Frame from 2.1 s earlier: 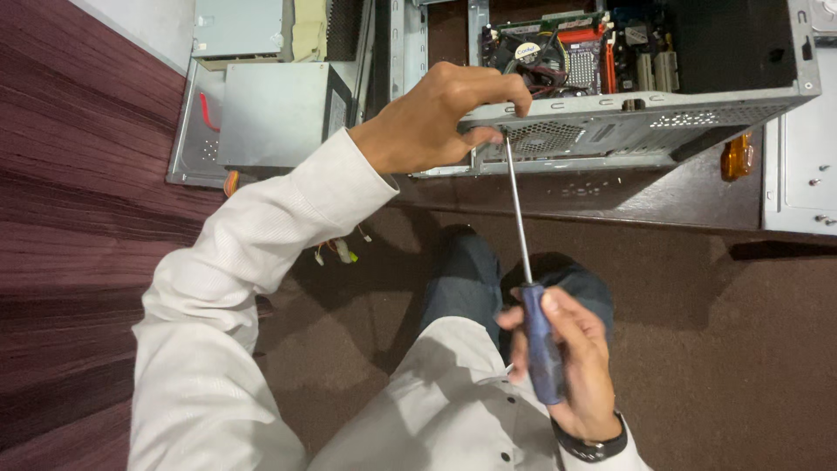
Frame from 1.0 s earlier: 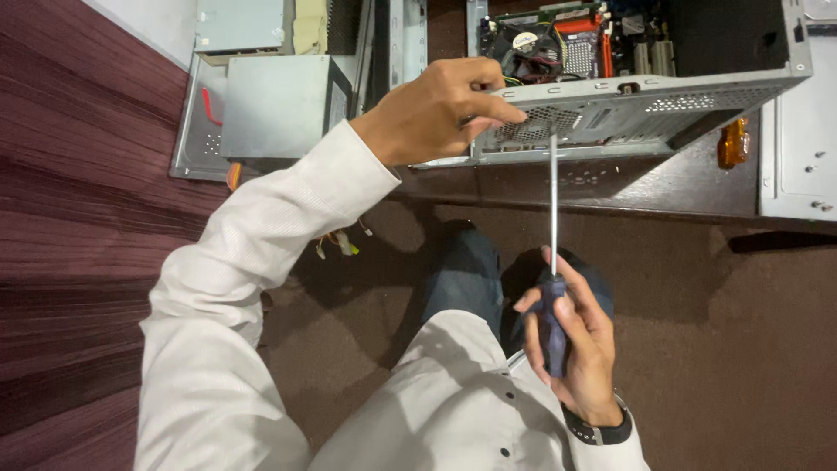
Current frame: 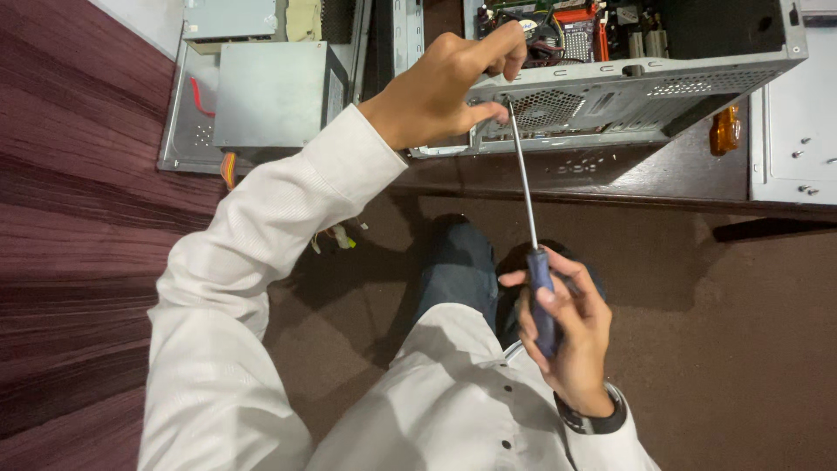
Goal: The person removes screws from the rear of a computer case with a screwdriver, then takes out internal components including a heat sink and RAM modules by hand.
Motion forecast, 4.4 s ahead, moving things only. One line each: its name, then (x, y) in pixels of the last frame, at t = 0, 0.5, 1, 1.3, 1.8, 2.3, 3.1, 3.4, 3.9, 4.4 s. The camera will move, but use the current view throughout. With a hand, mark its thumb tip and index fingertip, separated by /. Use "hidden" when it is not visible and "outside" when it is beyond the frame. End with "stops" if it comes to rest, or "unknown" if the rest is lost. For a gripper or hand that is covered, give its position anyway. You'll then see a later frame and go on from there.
blue-handled screwdriver: (535, 241) (544, 235) (540, 250) (542, 246) (551, 255) (552, 255) (592, 248) (621, 347) (569, 314) (681, 301)
left hand: (510, 127)/(510, 75) (516, 126)/(507, 80) (514, 92)/(468, 99) (507, 110)/(514, 86) (516, 113)/(533, 102) (513, 114)/(528, 104) (508, 95)/(499, 102) (524, 105)/(505, 109) (523, 104)/(503, 100) (594, 220)/(593, 216)
right hand: (543, 291)/(540, 258) (550, 267)/(546, 254) (559, 294)/(543, 260) (561, 306)/(552, 258) (574, 339)/(637, 304) (555, 318)/(590, 302) (628, 321)/(603, 324) (692, 372)/(662, 343) (623, 346)/(603, 333) (634, 369)/(636, 317)

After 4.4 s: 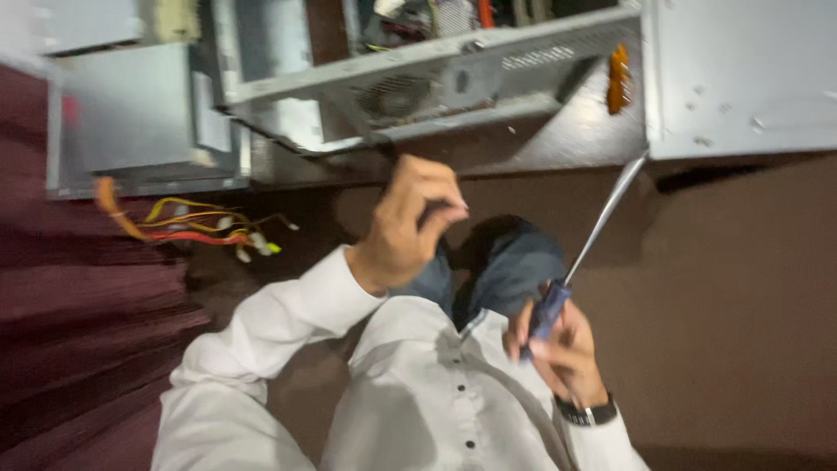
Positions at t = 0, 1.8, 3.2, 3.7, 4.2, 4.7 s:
blue-handled screwdriver: (573, 271) hidden (472, 229) (472, 224) (461, 221) (454, 220)
left hand: (457, 205)/(457, 201) (390, 215)/(394, 201) (449, 151)/(465, 158) (451, 145)/(465, 112) (447, 129)/(466, 111) (448, 121)/(468, 109)

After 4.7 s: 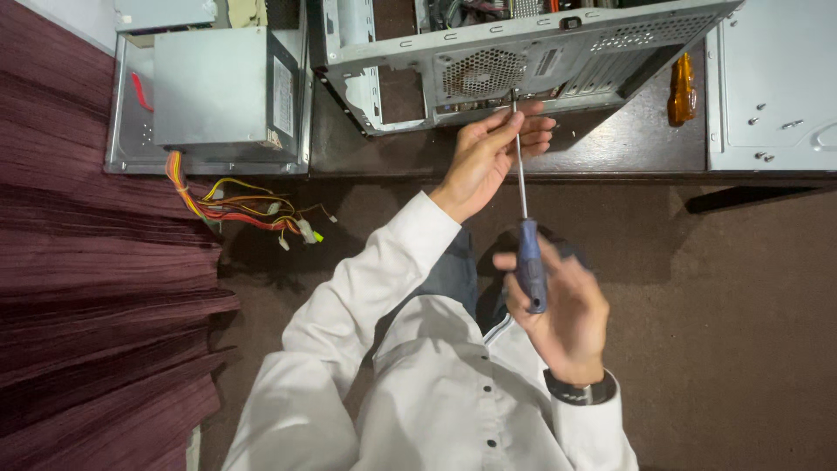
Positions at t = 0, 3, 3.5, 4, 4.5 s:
blue-handled screwdriver: (524, 211) (552, 189) (548, 186) (563, 223) (661, 268)
right hand: (535, 263)/(535, 230) (553, 244)/(552, 221) (547, 231)/(567, 207) (564, 267)/(581, 255) (651, 315)/(681, 304)

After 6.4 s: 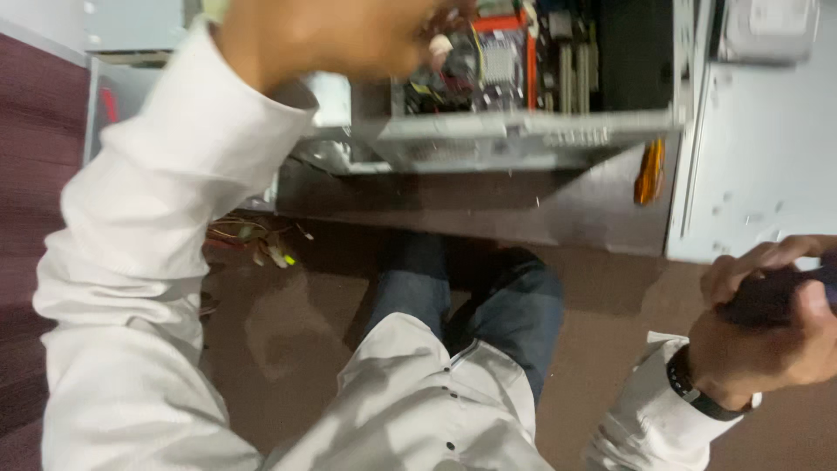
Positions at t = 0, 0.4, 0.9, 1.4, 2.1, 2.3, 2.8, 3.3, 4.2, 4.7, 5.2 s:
blue-handled screwdriver: (778, 294) outside hidden hidden outside stops
black case fan: hidden (433, 90) outside outside outside outside outside outside hidden hidden hidden
right hand: (801, 287)/(789, 265) (751, 54)/outside outside outside outside outside (795, 153)/(787, 133) (789, 149)/(779, 131) (768, 170)/(760, 142) (757, 169)/(747, 159) (754, 170)/(744, 160)

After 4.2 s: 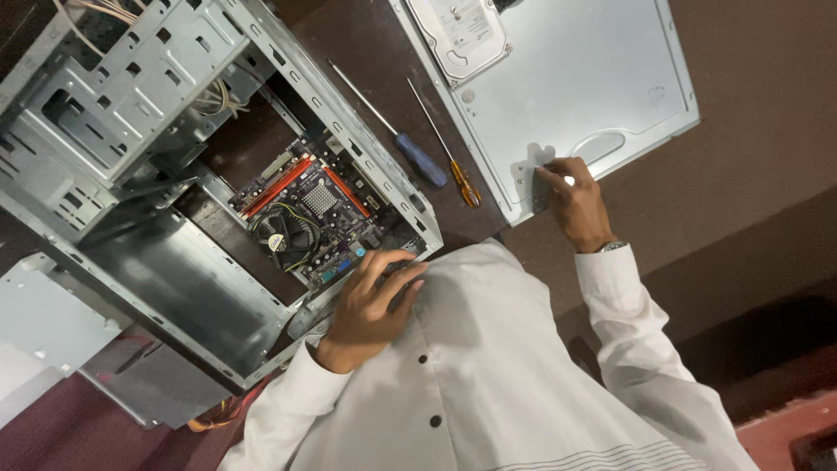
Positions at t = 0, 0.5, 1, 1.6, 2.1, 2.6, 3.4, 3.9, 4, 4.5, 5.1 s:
right hand: (553, 183)/(539, 170) (548, 180)/(540, 175) (547, 183)/(537, 180) (547, 192)/(537, 177) (518, 192)/(510, 174) (513, 196)/(505, 191) (530, 206)/(529, 201) (528, 196)/(520, 193) (528, 202)/(519, 199) (518, 214)/(509, 224) (534, 199)/(529, 186)

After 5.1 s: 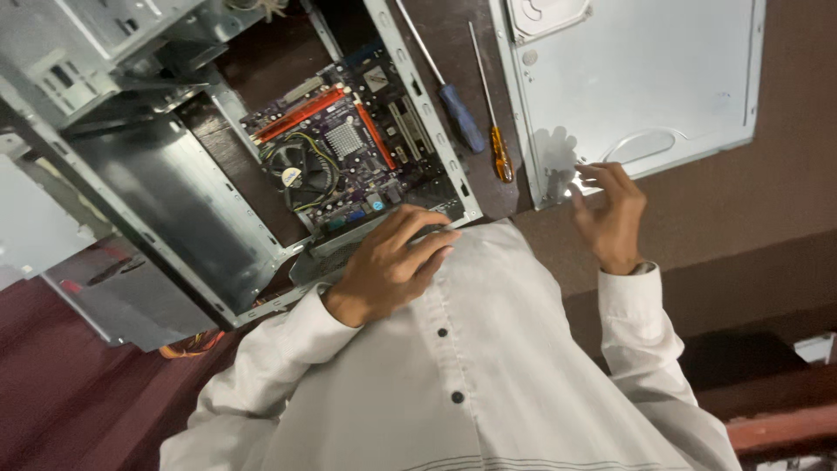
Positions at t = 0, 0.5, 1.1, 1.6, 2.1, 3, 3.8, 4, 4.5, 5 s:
left hand: (448, 245)/(457, 238) (458, 241)/(464, 226) (457, 236)/(466, 231) (456, 226)/(462, 220) (446, 225)/(447, 222) (318, 179)/(301, 128) (310, 150)/(311, 142) (317, 147)/(313, 136) (330, 123)/(326, 116) (344, 110)/(334, 101)
right hand: (574, 183)/(574, 168) (557, 95)/(561, 78) (533, 74)/(523, 70) (533, 76)/(523, 76) (529, 81)/(519, 77) (336, 191)/(360, 178) (344, 186)/(347, 186) (344, 186)/(352, 189) (331, 195)/(340, 191) (335, 184)/(348, 186)

